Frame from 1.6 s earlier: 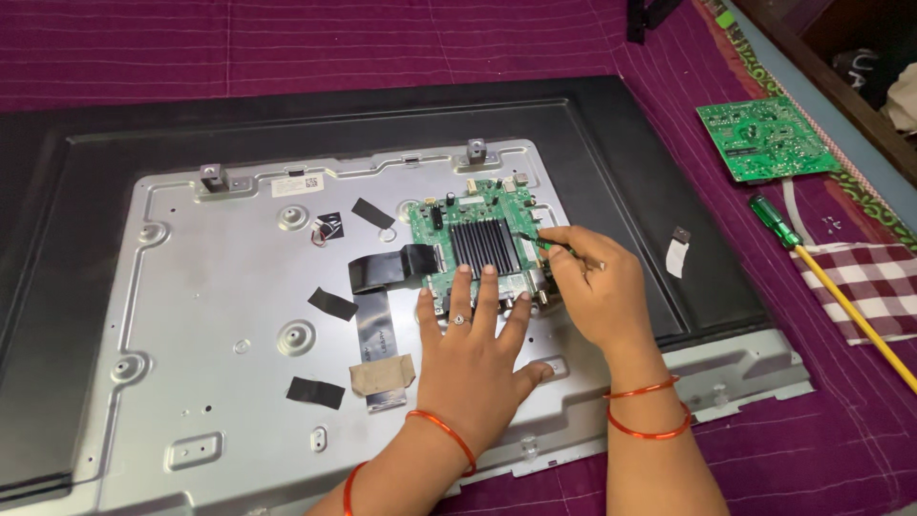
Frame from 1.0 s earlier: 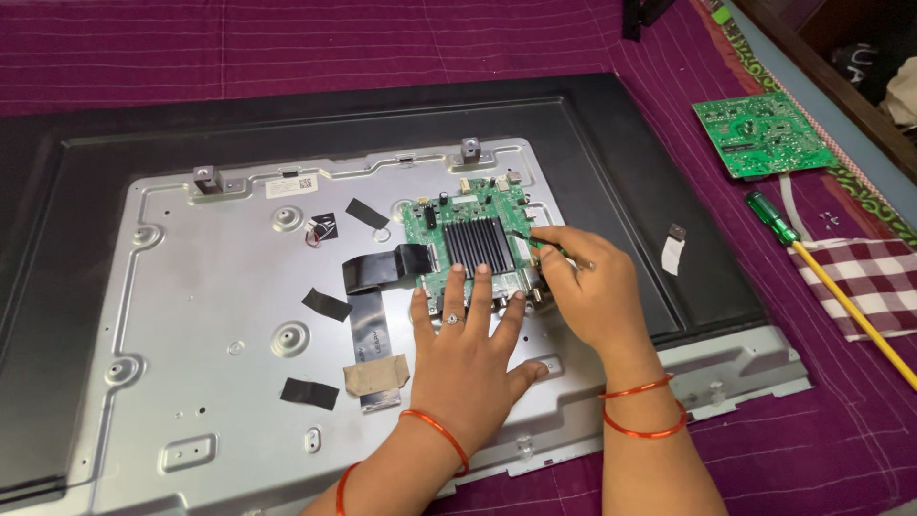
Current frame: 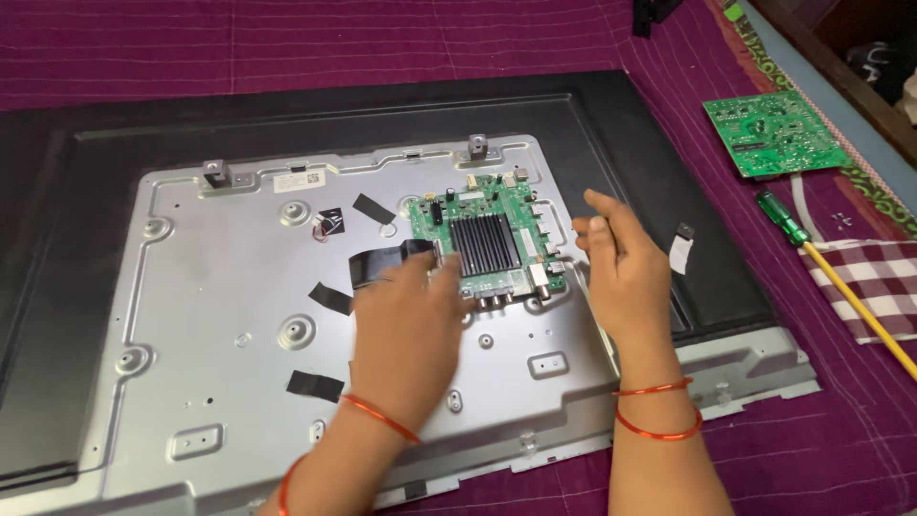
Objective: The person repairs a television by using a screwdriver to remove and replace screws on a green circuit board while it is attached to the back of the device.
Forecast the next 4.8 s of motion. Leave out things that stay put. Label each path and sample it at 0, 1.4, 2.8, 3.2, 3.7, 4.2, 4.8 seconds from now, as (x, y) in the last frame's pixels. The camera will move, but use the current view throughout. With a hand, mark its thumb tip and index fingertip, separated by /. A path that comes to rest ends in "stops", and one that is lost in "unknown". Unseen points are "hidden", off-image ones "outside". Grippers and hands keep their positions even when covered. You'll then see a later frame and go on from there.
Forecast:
left hand: (474, 311)/(458, 263) (454, 292)/(438, 261) (538, 364)/(534, 290) (537, 366)/(536, 294) (537, 366)/(533, 296) (536, 366)/(534, 295) (535, 364)/(528, 300)
right hand: (590, 223)/(582, 199) (554, 255)/(555, 228) (536, 253)/(530, 234) (537, 252)/(529, 235) (530, 261)/(529, 233) (530, 255)/(532, 242) (551, 241)/(545, 217)

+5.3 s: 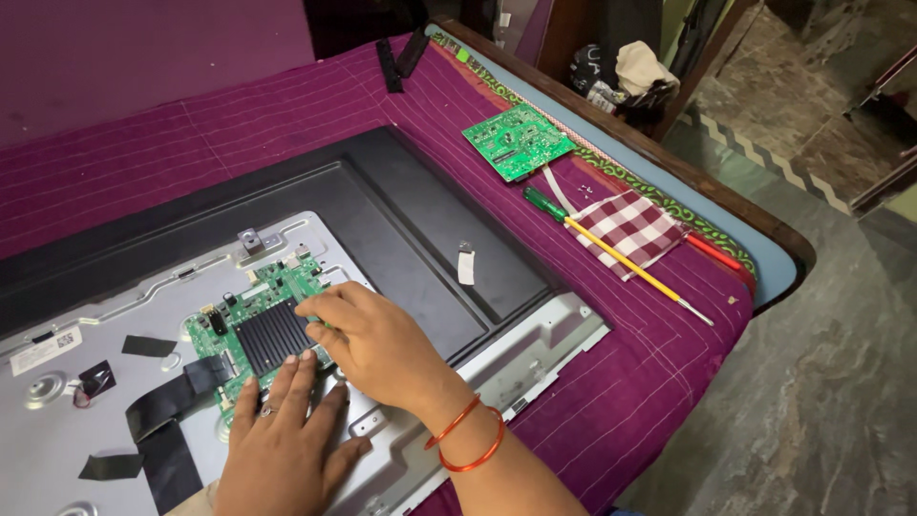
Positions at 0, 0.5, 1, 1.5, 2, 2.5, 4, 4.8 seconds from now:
small green-handled screwdriver: hidden (323, 320) (339, 297) (328, 324) (317, 351) (300, 350) (291, 359) (294, 364)
left hand: (365, 439)/(343, 378) (366, 440)/(343, 378) (363, 439)/(343, 377) (366, 439)/(343, 376) (309, 398)/(288, 389) (265, 387)/(257, 386) (265, 395)/(255, 388) (278, 399)/(275, 390)
right hand: (311, 330)/(304, 311) (312, 325)/(310, 314) (324, 311)/(333, 280) (310, 321)/(318, 320) (325, 313)/(310, 337) (324, 324)/(326, 315) (316, 335)/(312, 321) (313, 347)/(305, 337)

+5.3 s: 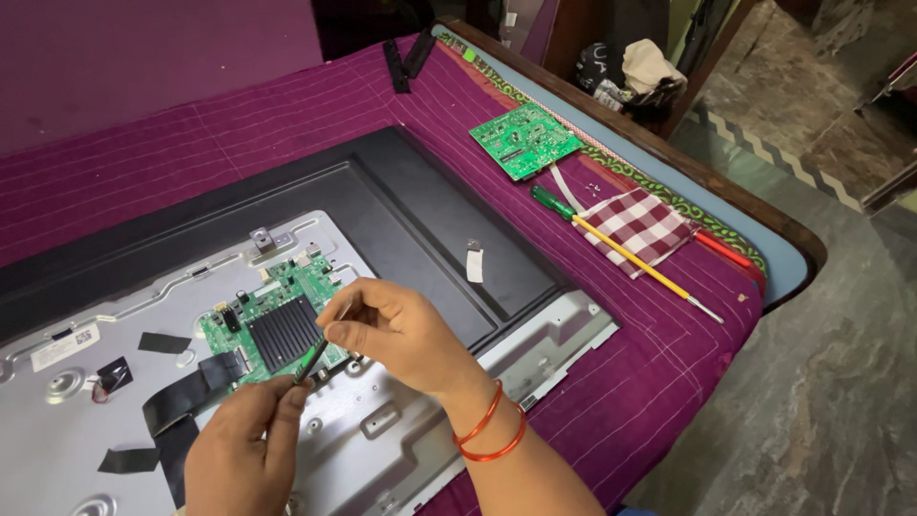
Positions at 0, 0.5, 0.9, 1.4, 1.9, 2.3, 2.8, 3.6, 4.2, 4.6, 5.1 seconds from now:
small green-handled screwdriver: (315, 353) (317, 349) (320, 347) (320, 346) (321, 346) (337, 339) (331, 347) (334, 343) (336, 340) (334, 340) (317, 337)
left hand: (298, 394)/(296, 389) (296, 392)/(291, 388) (297, 393)/(293, 387) (304, 393)/(296, 391) (302, 392)/(297, 390) (296, 395)/(303, 394) (310, 394)/(305, 391) (306, 393)/(299, 389) (303, 393)/(298, 387) (301, 392)/(295, 385) (267, 375)/(258, 367)
right hand: (330, 332)/(324, 325) (341, 317)/(329, 311) (350, 306)/(335, 305) (349, 296)/(346, 295) (351, 292)/(357, 293) (365, 291)/(360, 284) (337, 326)/(331, 332) (309, 363)/(311, 364) (312, 358)/(313, 358) (315, 357)/(316, 358) (341, 354)/(335, 358)

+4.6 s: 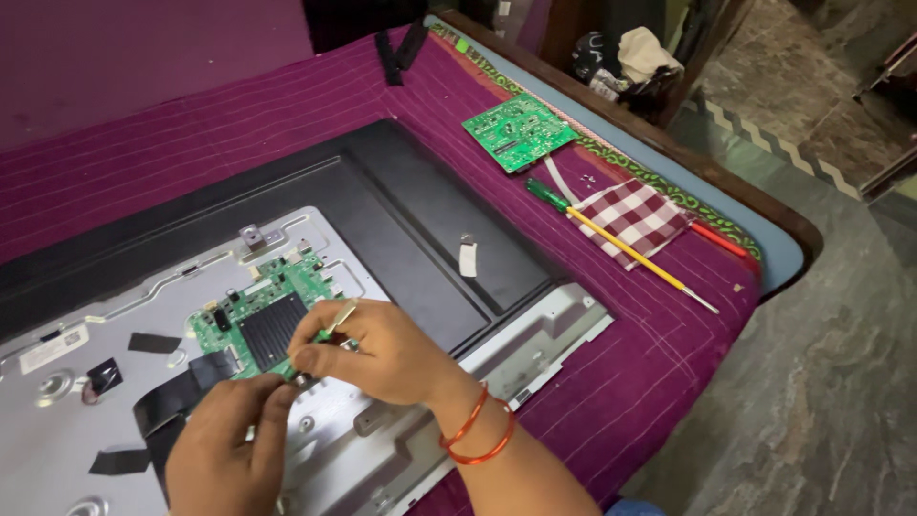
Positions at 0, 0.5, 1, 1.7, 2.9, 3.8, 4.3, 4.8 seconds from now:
small green-handled screwdriver: (319, 340) (304, 336) (265, 341) (389, 293) (383, 315) (354, 302) (329, 329) (330, 336)
left hand: (287, 392)/(282, 385) (256, 374)/(248, 367) (260, 371)/(243, 373) (281, 342)/(285, 349) (299, 359)/(286, 340) (275, 371)/(259, 351) (344, 410)/(286, 341) (349, 414)/(291, 341)
right hand: (297, 357)/(300, 358) (322, 354)/(319, 358) (313, 364)/(304, 366) (374, 310)/(365, 320) (359, 331)/(360, 342) (362, 295)/(353, 295) (319, 334)/(323, 322) (312, 342)/(316, 329)

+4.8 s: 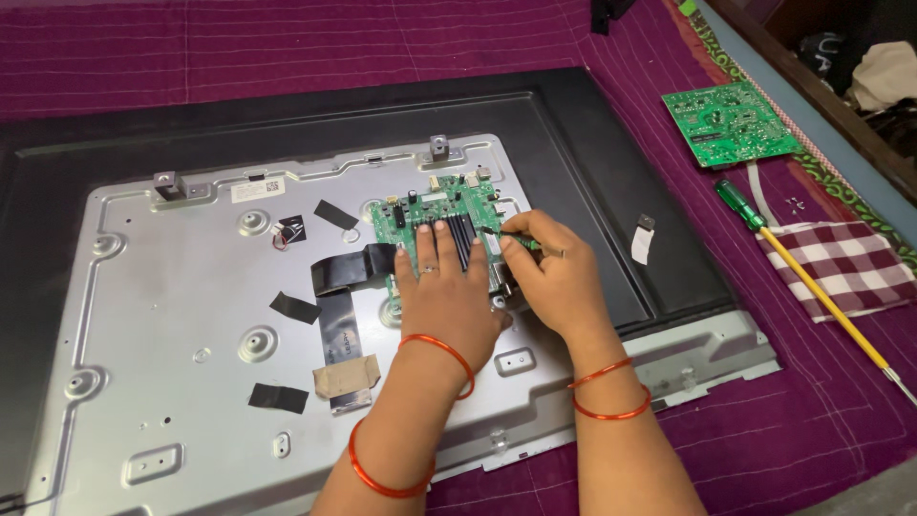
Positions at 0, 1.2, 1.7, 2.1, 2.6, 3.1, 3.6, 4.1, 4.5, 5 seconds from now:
small green-handled screwdriver: (523, 242) (519, 242) (520, 242) (520, 241) (518, 242) (536, 240) (518, 223) stops
right hand: (507, 241)/(509, 231) (503, 243)/(505, 230) (504, 242)/(505, 231) (503, 242)/(505, 232) (499, 243)/(502, 230) (516, 234)/(515, 222) stops

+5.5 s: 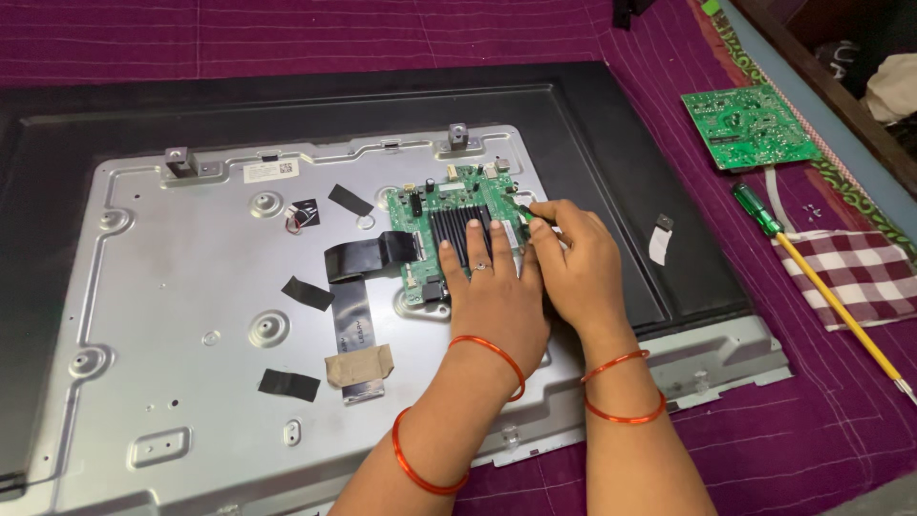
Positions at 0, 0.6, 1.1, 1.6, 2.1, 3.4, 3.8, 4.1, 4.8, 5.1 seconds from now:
small green-handled screwdriver: (533, 216) (532, 217) (530, 218) (534, 217) (537, 209) (533, 215) (532, 214) (544, 196) (537, 207) (532, 203)
right hand: (536, 223)/(534, 212) (535, 222)/(534, 211) (533, 224)/(532, 212) (536, 220)/(536, 210) (543, 216)/(543, 204) (536, 222)/(529, 200) (536, 221)/(530, 200) (555, 211)/(552, 190) (554, 215)/(547, 201) (545, 216)/(537, 195)

